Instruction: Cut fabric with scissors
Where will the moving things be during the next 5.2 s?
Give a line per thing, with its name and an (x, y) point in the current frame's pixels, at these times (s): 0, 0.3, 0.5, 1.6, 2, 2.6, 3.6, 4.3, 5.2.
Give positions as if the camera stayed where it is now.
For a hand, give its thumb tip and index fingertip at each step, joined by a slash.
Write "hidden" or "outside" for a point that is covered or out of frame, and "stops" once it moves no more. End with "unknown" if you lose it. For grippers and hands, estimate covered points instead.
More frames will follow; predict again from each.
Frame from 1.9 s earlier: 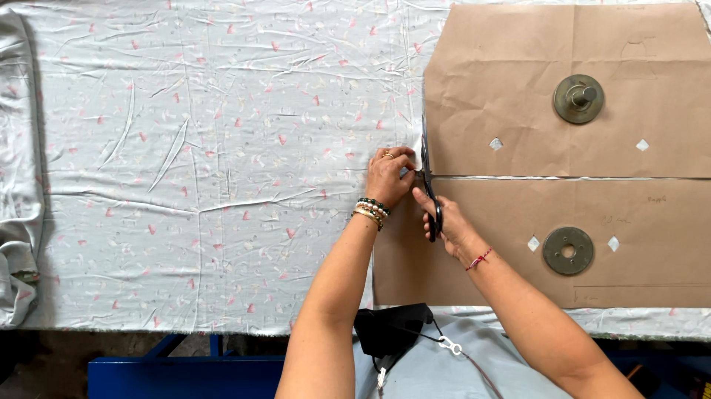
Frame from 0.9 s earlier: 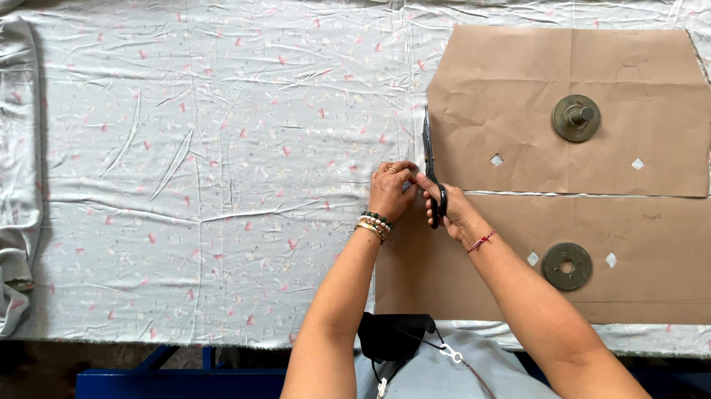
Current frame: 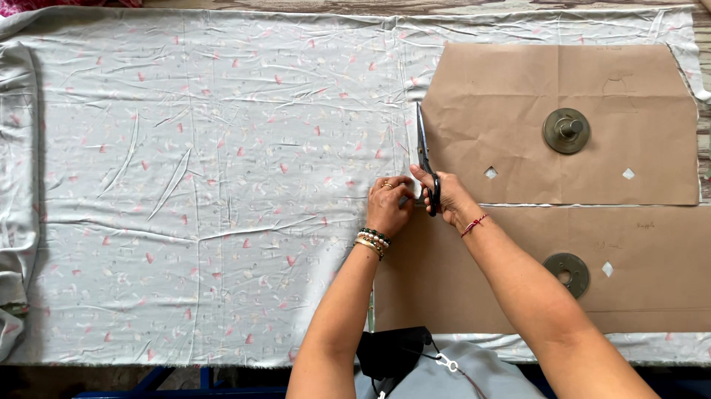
black tailor's scissors: (425, 162) (425, 159) (425, 157) (407, 135) (408, 131) (415, 119) (426, 99) (436, 80) (507, 266)
left hand: (412, 202)/(411, 199) (413, 202)/(411, 199) (413, 201)/(411, 199) (375, 180)/(376, 163) (371, 178)/(375, 164) (370, 177)/(376, 165) (373, 179)/(378, 167) (373, 180)/(379, 168) (384, 177)/(386, 169)
right hand: (410, 165)/(422, 185) (411, 161)/(422, 181) (410, 161)/(422, 180) (394, 131)/(390, 159) (395, 126)/(391, 154) (401, 113)/(398, 142) (410, 95)/(410, 124) (423, 72)/(420, 105) (509, 272)/(500, 293)

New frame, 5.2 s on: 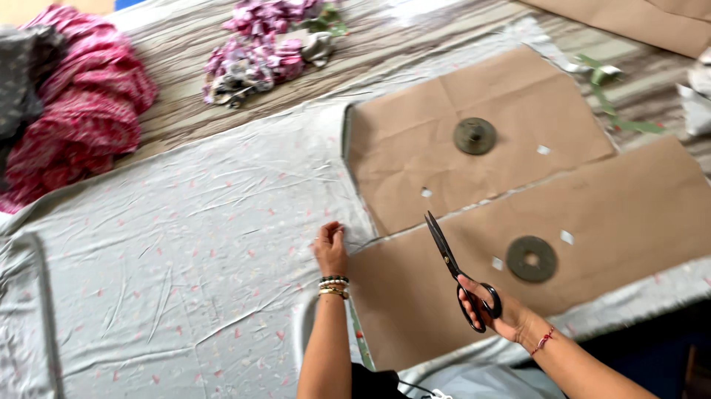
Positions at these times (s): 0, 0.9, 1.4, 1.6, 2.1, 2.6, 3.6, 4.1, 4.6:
black tailor's scissors: (457, 272) (651, 227) (589, 172) (517, 137) (469, 108) (465, 110) (289, 154) (394, 126) (605, 89)
round metal weight with knob: (474, 136) (474, 136) (474, 136) (474, 136) (479, 138) (480, 137) (322, 166) (328, 156) (328, 156)
pale patterned fabric sheet: (217, 283) (185, 299) (197, 279) (209, 280) (222, 283) (221, 288) (218, 281) stops
left hand: (339, 231)/(338, 224) (371, 239)/(362, 228) (377, 243)/(366, 237) (379, 238)/(365, 226) (354, 207)/(352, 210) (362, 187)/(353, 174) (377, 177)/(363, 176) (379, 175)/(370, 175) (466, 133)/(449, 126)
right hand: (459, 275)/(462, 298) (655, 237)/(656, 253) (599, 202)/(610, 191) (526, 166)/(541, 153) (476, 136)/(491, 122) (477, 138)/(487, 123) (327, 161)/(319, 152) (410, 148)/(416, 135) (619, 109)/(622, 108)

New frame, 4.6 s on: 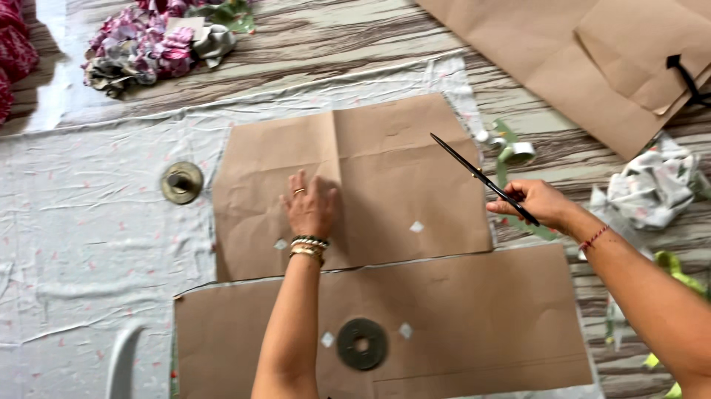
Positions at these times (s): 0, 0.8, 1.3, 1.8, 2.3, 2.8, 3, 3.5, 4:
black tailor's scissors: (487, 181) (513, 103) (510, 89) (493, 84) (477, 86) (461, 89) (461, 87) (441, 89) (422, 92)
left hand: (329, 190)/(315, 178) (396, 141)/(355, 134) (396, 142)/(355, 136) (393, 141)/(353, 134) stops
right hand: (489, 210)/(500, 207) (522, 118)/(536, 115) (529, 106)/(537, 96) (520, 103)/(525, 86) (502, 104)/(512, 83) (483, 106)/(496, 80) (484, 104)/(496, 75) (466, 106)/(478, 78) (445, 109)/(457, 80)

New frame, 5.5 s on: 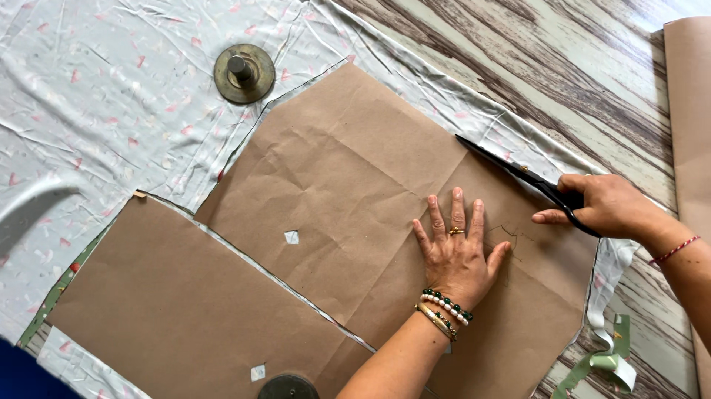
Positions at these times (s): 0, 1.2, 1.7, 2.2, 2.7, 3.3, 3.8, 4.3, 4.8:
black tailor's scissors: (529, 178) (471, 139) (453, 126) (437, 113) (426, 105) (405, 92) (398, 85) (408, 94) (615, 387)
left hand: (507, 244)/(478, 203) (505, 247)/(477, 203) (504, 247)/(475, 203) (503, 246)/(475, 202) (503, 245)/(477, 202) (501, 245)/(476, 202) (501, 244)/(477, 202) (502, 245)/(478, 202) (496, 257)/(482, 213)
right hand: (535, 220)/(579, 208) (473, 180)/(511, 172) (454, 164)/(495, 156) (440, 149)/(481, 143) (428, 141)/(473, 130) (407, 128)/(446, 122) (402, 122)/(442, 112) (413, 132)/(452, 127) outside

